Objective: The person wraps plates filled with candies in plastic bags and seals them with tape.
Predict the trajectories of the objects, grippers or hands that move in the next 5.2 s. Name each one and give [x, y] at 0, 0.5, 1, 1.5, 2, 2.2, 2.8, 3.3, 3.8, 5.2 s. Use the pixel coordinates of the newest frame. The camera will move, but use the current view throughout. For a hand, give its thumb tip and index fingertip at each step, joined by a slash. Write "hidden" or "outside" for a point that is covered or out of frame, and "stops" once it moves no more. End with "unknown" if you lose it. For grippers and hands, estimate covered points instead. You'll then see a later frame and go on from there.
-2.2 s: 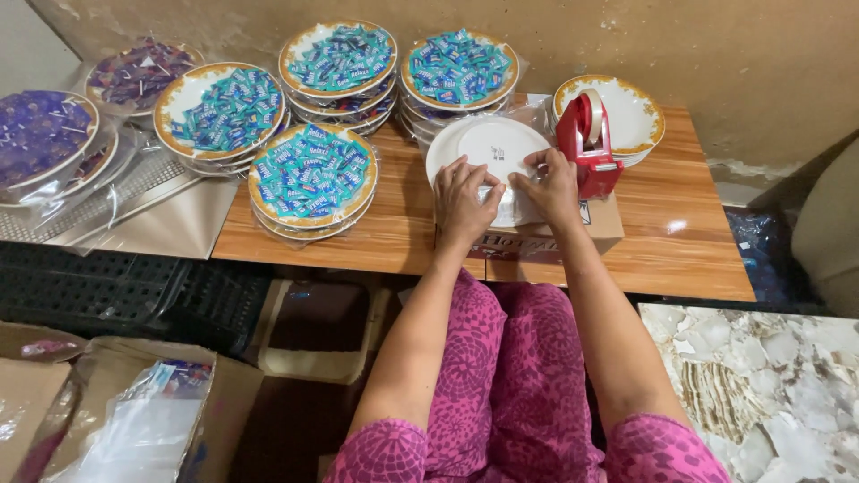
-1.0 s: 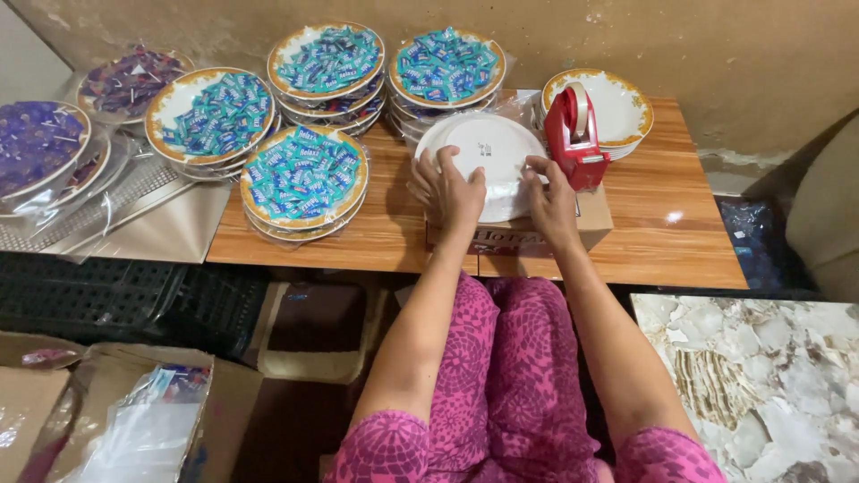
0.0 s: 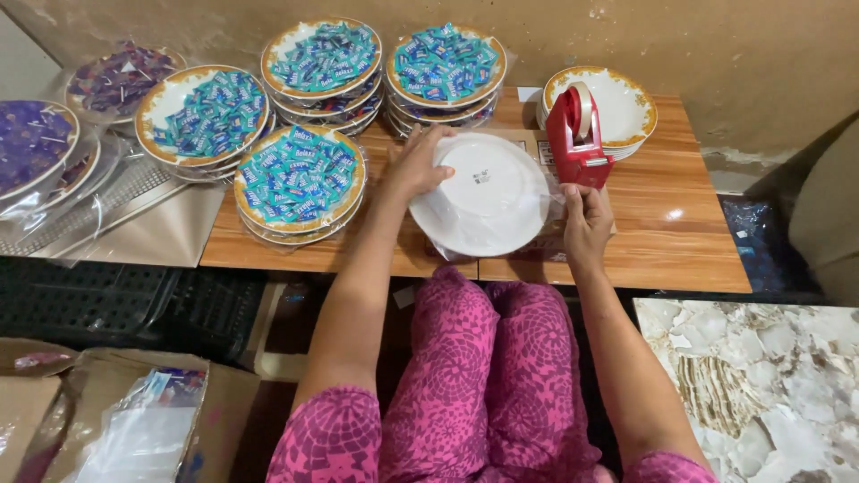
white plate in clear plastic bag: [481, 193] [477, 187] [489, 179] [480, 165] stops
left hand: [453, 174]/[455, 136] [495, 197]/[488, 178] [482, 187]/[494, 169] [488, 183]/[489, 158] [483, 168]/[491, 150] [481, 203]/[496, 188] [485, 234]/[494, 224] [497, 231]/[495, 228] [492, 216]/[494, 217] [494, 203]/[491, 194]
right hand: [575, 184]/[565, 183] [576, 184]/[564, 185] [599, 182]/[582, 191] [582, 181]/[572, 190] [575, 188]/[572, 194] [556, 205]/[557, 194] [538, 219]/[535, 218] [521, 221]/[520, 224] [516, 222]/[511, 207] [505, 203]/[504, 197]

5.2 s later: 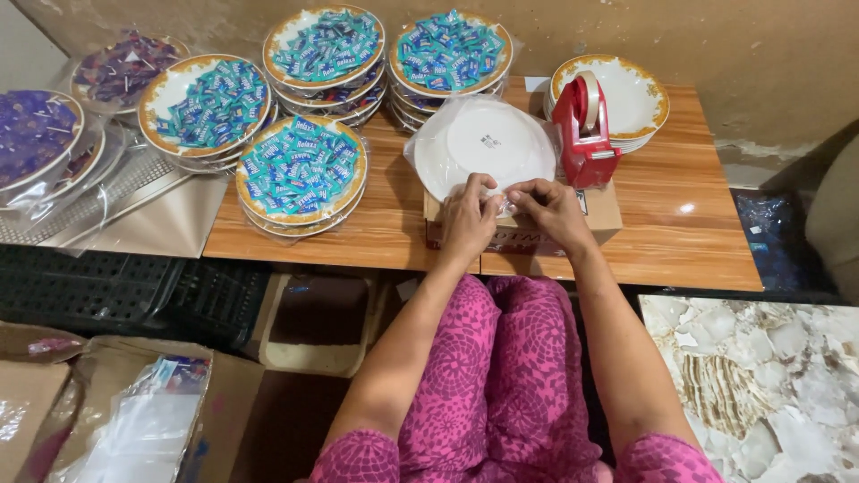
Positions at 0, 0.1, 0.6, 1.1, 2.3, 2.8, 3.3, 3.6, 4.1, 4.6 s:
left hand: [496, 197]/[494, 188] [503, 210]/[501, 194] [495, 204]/[502, 196] [493, 206]/[494, 210] [502, 198]/[491, 174] stops
right hand: [508, 197]/[507, 191] [512, 199]/[514, 181] [512, 217]/[511, 191] [515, 212]/[516, 205] [516, 204]/[522, 195] [527, 193]/[528, 192] [517, 198]/[517, 191] [518, 194]/[523, 189] [625, 143]/[632, 136] [608, 139]/[613, 140]

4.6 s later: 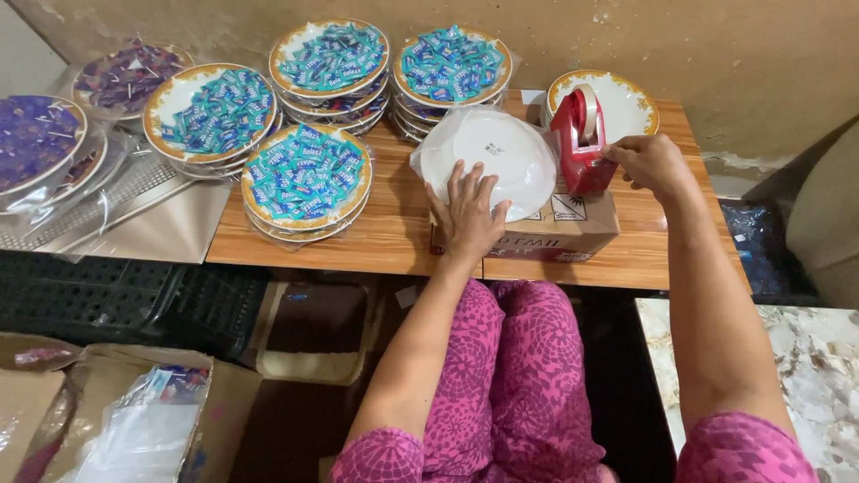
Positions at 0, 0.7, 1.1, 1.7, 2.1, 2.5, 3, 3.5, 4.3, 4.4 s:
right hand: [604, 149]/[608, 151] [609, 156]/[612, 164] [609, 165]/[614, 171] [604, 166]/[607, 176] [602, 167]/[603, 174] [602, 176]/[600, 183] [524, 208]/[523, 202] [513, 203]/[518, 196] [510, 196]/[526, 183] [523, 190]/[529, 183]

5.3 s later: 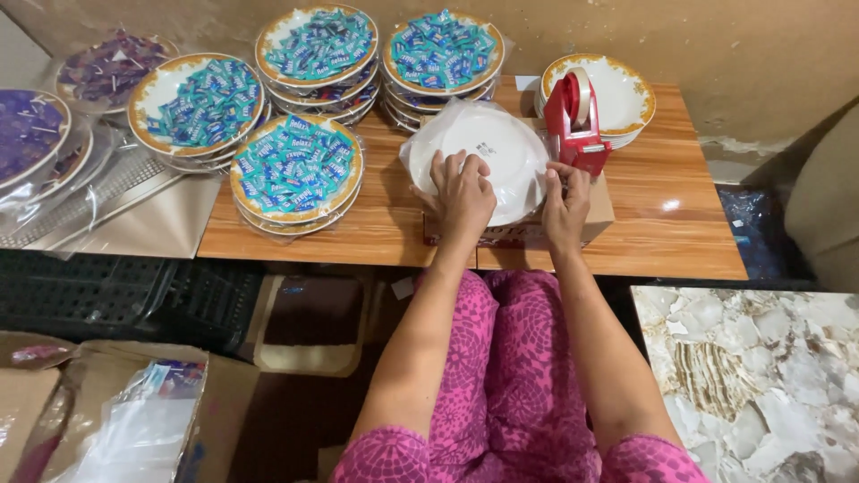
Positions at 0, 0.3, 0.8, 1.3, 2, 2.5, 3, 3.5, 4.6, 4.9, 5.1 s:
white plate in clear plastic bag: [479, 164] [489, 180] [490, 164] [487, 162] [484, 152] stops
left hand: [482, 185]/[488, 179] [478, 194]/[488, 191] [461, 162]/[472, 143] [481, 172]/[481, 149] [480, 161]/[471, 139] [463, 174]/[473, 158] [485, 217]/[477, 213] [478, 211]/[475, 210] [483, 192]/[489, 194] [490, 204]/[492, 194] [484, 208]/[485, 194]
right hand: [553, 169]/[551, 165] [591, 173]/[584, 173] [592, 171]/[589, 188] [576, 176]/[583, 186] [573, 178]/[579, 187] [569, 180]/[577, 189] [519, 225]/[525, 193] [501, 204]/[498, 198] [500, 197]/[502, 189] [499, 206]/[499, 187] [500, 210]/[500, 190]

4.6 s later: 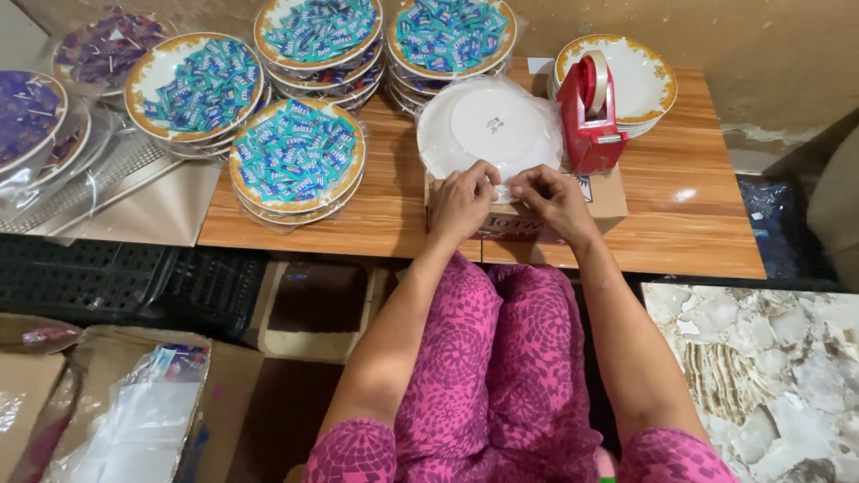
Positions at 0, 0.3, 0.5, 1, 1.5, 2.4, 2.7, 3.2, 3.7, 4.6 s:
left hand: [492, 184]/[498, 186] [499, 196]/[501, 186] [492, 201]/[494, 185] [494, 197]/[490, 200] [494, 194]/[491, 200] [492, 186]/[478, 188] [489, 184]/[488, 159] [490, 184]/[489, 158] [499, 183]/[489, 160] [508, 179]/[497, 157]
right hand: [510, 190]/[511, 181] [508, 199]/[509, 179] [509, 203]/[510, 182] [510, 205]/[511, 198] [507, 205]/[510, 196] [516, 185]/[528, 188] [518, 184]/[528, 182] [512, 186]/[518, 184] [516, 177]/[529, 182] [619, 128]/[622, 123]

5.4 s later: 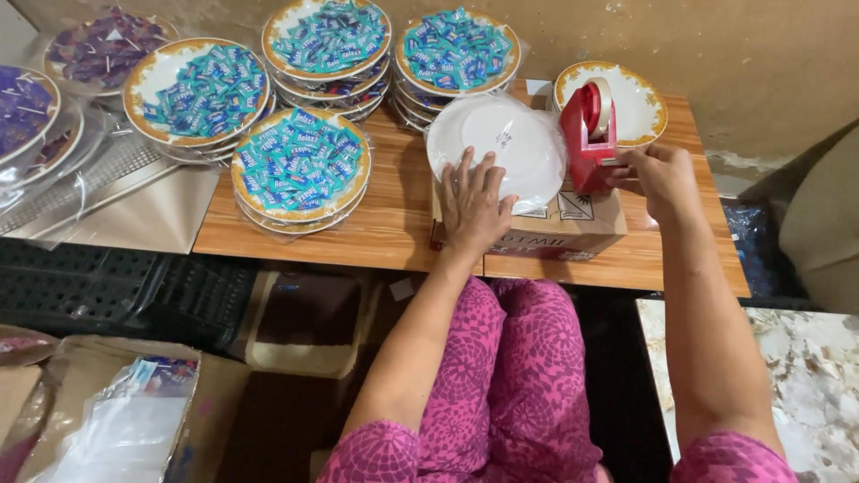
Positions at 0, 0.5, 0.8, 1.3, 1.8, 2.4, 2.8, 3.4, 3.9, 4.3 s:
right hand: [620, 155]/[621, 161] [618, 165]/[621, 166] [618, 170]/[622, 170] [617, 170]/[618, 173] [616, 173]/[617, 175] [537, 203]/[533, 198] [526, 200]/[529, 194] [534, 200]/[537, 191] [536, 206]/[524, 196] [557, 201]/[554, 189]

